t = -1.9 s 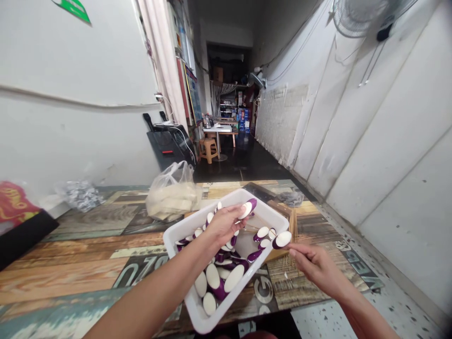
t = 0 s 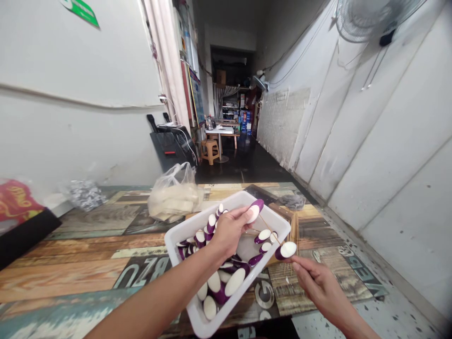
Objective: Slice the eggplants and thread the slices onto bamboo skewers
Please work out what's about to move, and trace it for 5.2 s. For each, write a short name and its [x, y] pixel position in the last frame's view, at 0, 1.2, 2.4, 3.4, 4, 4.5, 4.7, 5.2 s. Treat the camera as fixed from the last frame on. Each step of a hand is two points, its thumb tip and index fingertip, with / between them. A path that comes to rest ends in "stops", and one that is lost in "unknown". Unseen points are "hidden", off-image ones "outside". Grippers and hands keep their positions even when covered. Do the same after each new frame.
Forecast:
bamboo skewer: [271, 234] [268, 232] [271, 237] [273, 237] [275, 237] [283, 240] stops
small eggplant slice: [287, 250] [273, 230] [286, 254] [283, 243] [291, 250] [303, 254] stops
long eggplant slice: [254, 211] [262, 217] [252, 213] [261, 217] [252, 214] stops
left hand: [255, 211]/[255, 207] [264, 218]/[266, 210] [253, 210]/[254, 206] [264, 216]/[265, 211] [255, 211]/[256, 208] [254, 212]/[253, 212] stops
right hand: [292, 264]/[281, 263] [280, 244]/[269, 240] [295, 271]/[283, 265] [289, 260]/[280, 252] [301, 267]/[287, 257] [318, 274]/[303, 267] [318, 272]/[306, 272] [317, 273]/[308, 275]

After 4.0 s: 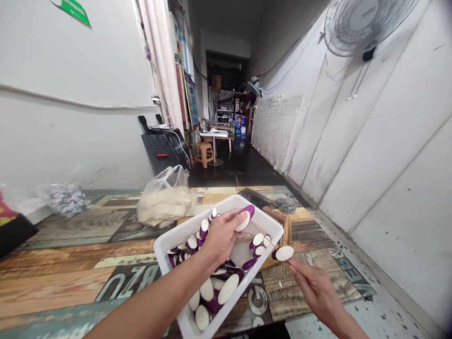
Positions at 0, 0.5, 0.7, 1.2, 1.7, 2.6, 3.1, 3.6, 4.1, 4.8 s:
bamboo skewer: [268, 240] [276, 243] [276, 244] [276, 245] [277, 245] [275, 244] [274, 244] [272, 241] [275, 243] [280, 222]
small eggplant slice: [283, 253] [296, 256] [295, 256] [296, 258] [296, 258] [291, 254] [287, 255] [282, 248] [284, 246] [285, 228]
long eggplant slice: [245, 218] [246, 217] [246, 217] [246, 218] [246, 219] [249, 222] [252, 221] [260, 227] [266, 235] [276, 216]
left hand: [249, 215]/[249, 211] [248, 216]/[247, 215] [247, 217]/[246, 216] [247, 218]/[246, 218] [248, 219]/[247, 218] [254, 222]/[254, 223] [253, 219]/[257, 221] [260, 225]/[264, 229] [267, 236]/[270, 233] [259, 243]/[255, 247]
right hand: [293, 270]/[280, 261] [310, 277]/[295, 270] [309, 274]/[298, 275] [309, 275]/[300, 278] [309, 276]/[300, 281] [300, 269]/[286, 265] [297, 270]/[283, 262] [291, 265]/[277, 258] [291, 256]/[280, 254] [290, 239]/[282, 240]

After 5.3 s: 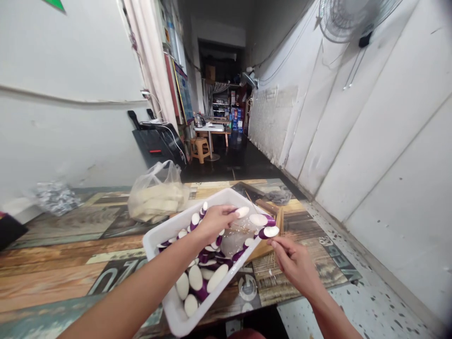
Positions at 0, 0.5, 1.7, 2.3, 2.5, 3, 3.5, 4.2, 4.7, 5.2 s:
bamboo skewer: [263, 226] [248, 238] [250, 238] [248, 235] [249, 237] [254, 236] [257, 239] [257, 238] [269, 224] [257, 237]
small eggplant slice: [270, 232] [257, 245] [259, 247] [256, 244] [257, 245] [264, 250] [268, 254] [265, 247] [275, 231] [265, 244]
long eggplant slice: [261, 220] [247, 234] [250, 235] [247, 231] [248, 233] [255, 238] [258, 241] [255, 235] [267, 219] [255, 231]
oval eggplant slice: [242, 213] [227, 202] [232, 206] [232, 205] [234, 206] [237, 209] [238, 209] [242, 214] [262, 206] [250, 218]
left hand: [242, 215]/[243, 211] [224, 203]/[229, 203] [230, 208]/[234, 208] [229, 204]/[233, 203] [230, 206]/[234, 203] [234, 209]/[238, 204] [236, 210]/[239, 205] [241, 216]/[241, 214] [240, 213]/[242, 212] [249, 219]/[250, 222]
right hand: [273, 243]/[266, 243] [260, 256]/[253, 260] [263, 257]/[257, 265] [259, 254]/[251, 257] [259, 256]/[252, 261] [270, 260]/[263, 264] [271, 267]/[266, 270] [268, 260]/[261, 260] [279, 246]/[272, 242] [273, 255]/[263, 261]

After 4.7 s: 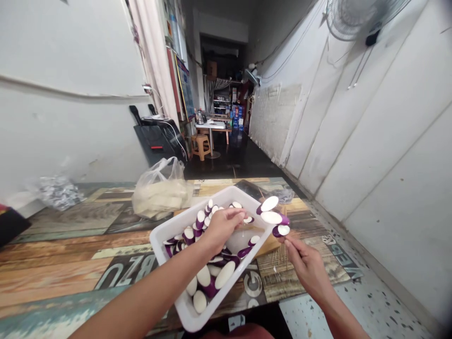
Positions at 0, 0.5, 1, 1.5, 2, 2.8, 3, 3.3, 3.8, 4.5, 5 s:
bamboo skewer: [275, 222] [264, 235] [260, 228] [262, 228] [280, 219] [276, 220] [275, 222] [268, 228] [260, 236] [260, 240] [256, 237]
small eggplant slice: [282, 230] [272, 242] [265, 233] [268, 233] [284, 227] [280, 229] [279, 232] [274, 237] [267, 244] [268, 249] [264, 248]
long eggplant slice: [274, 218] [262, 229] [259, 222] [260, 222] [279, 214] [275, 217] [273, 218] [267, 224] [259, 232] [260, 236] [256, 235]
oval eggplant slice: [268, 204] [257, 216] [251, 209] [254, 208] [275, 201] [270, 204] [268, 206] [262, 211] [252, 220] stops
left hand: [248, 211]/[249, 210] [257, 217]/[257, 221] [254, 217]/[254, 216] [251, 213]/[252, 216] [241, 263]/[247, 265] [247, 237]/[252, 230] [249, 229]/[253, 220] [243, 209]/[243, 204] [236, 200]/[236, 200] [240, 205]/[232, 199] [237, 199]/[234, 200]
right hand: [286, 244]/[278, 241] [281, 253]/[271, 259] [273, 244]/[261, 245] [275, 244]/[265, 247] [288, 238]/[280, 237] [284, 241]/[279, 239] [283, 243]/[277, 241] [279, 249]/[272, 248] [272, 255]/[264, 257] [273, 262]/[266, 265] [269, 259]/[262, 263]

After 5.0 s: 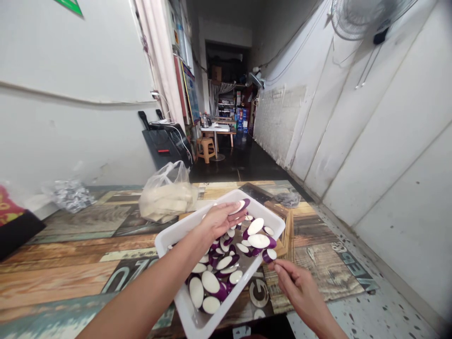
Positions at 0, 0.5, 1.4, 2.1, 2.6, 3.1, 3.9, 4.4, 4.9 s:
bamboo skewer: [262, 244] [263, 244] [263, 241] [274, 229] [249, 218] [237, 217] [245, 217] [227, 219] [227, 219]
small eggplant slice: [270, 255] [271, 255] [270, 251] [281, 240] [260, 223] hidden hidden hidden hidden
long eggplant slice: [261, 241] [263, 241] [262, 237] [273, 227] [249, 216] [239, 215] [227, 214] [224, 217] [224, 217]
oval eggplant slice: [255, 227] [256, 226] [255, 223] [268, 213] [240, 206] [216, 208] [217, 211] stops
oval eggplant slice: [239, 207] [241, 207] [245, 213] [260, 208] [230, 203] [207, 212] [208, 213] [207, 218] [207, 218]
left hand: [242, 204]/[239, 204] [243, 205]/[242, 205] [249, 212]/[246, 210] [253, 264]/[256, 261] [245, 269]/[248, 271] [233, 231]/[244, 229] [231, 233]/[235, 236] [247, 275]/[249, 274] unknown
right hand: [275, 267]/[269, 272] [277, 267]/[270, 273] [275, 263]/[265, 263] [285, 253]/[276, 249] [267, 233]/[264, 243] [242, 218]/[241, 222] [254, 217]/[256, 220] [293, 244]/[297, 247] [293, 226]/[292, 231]

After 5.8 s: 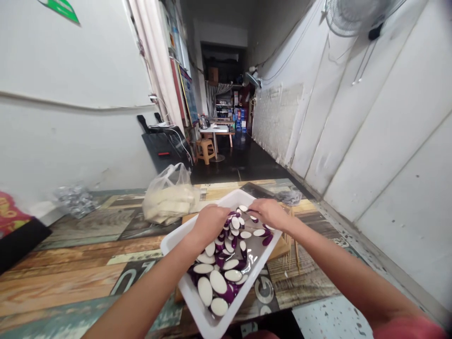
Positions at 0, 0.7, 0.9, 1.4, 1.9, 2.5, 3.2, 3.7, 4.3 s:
bamboo skewer: hidden hidden hidden [248, 205] [260, 203] [265, 217] [255, 218] [254, 220] [259, 221]
long eggplant slice: hidden hidden hidden [249, 205] [260, 201] [265, 215] [257, 216] [257, 221] [261, 223]
oval eggplant slice: hidden hidden hidden [239, 198] [252, 193] [259, 203] [248, 201] [249, 198] [256, 208]
oval eggplant slice: hidden hidden hidden [229, 201] [242, 192] [248, 200] [241, 193] [241, 192] [245, 193]
small eggplant slice: hidden [233, 216] [221, 214] [224, 229] [231, 229] [240, 230] hidden hidden hidden
left hand: [231, 215]/[228, 219] [233, 214]/[233, 206] [221, 214]/[221, 207] [226, 230]/[231, 229] [248, 236]/[256, 239] [249, 237]/[248, 238] [255, 209]/[252, 212] [245, 200]/[248, 201] [240, 196]/[244, 196]
right hand: [250, 213]/[253, 213] [246, 220]/[233, 208] [248, 228]/[244, 223] [260, 209]/[254, 210] [273, 210]/[266, 211] [274, 230]/[269, 232] [259, 235]/[251, 237] [261, 233]/[255, 239] [265, 235]/[259, 241]

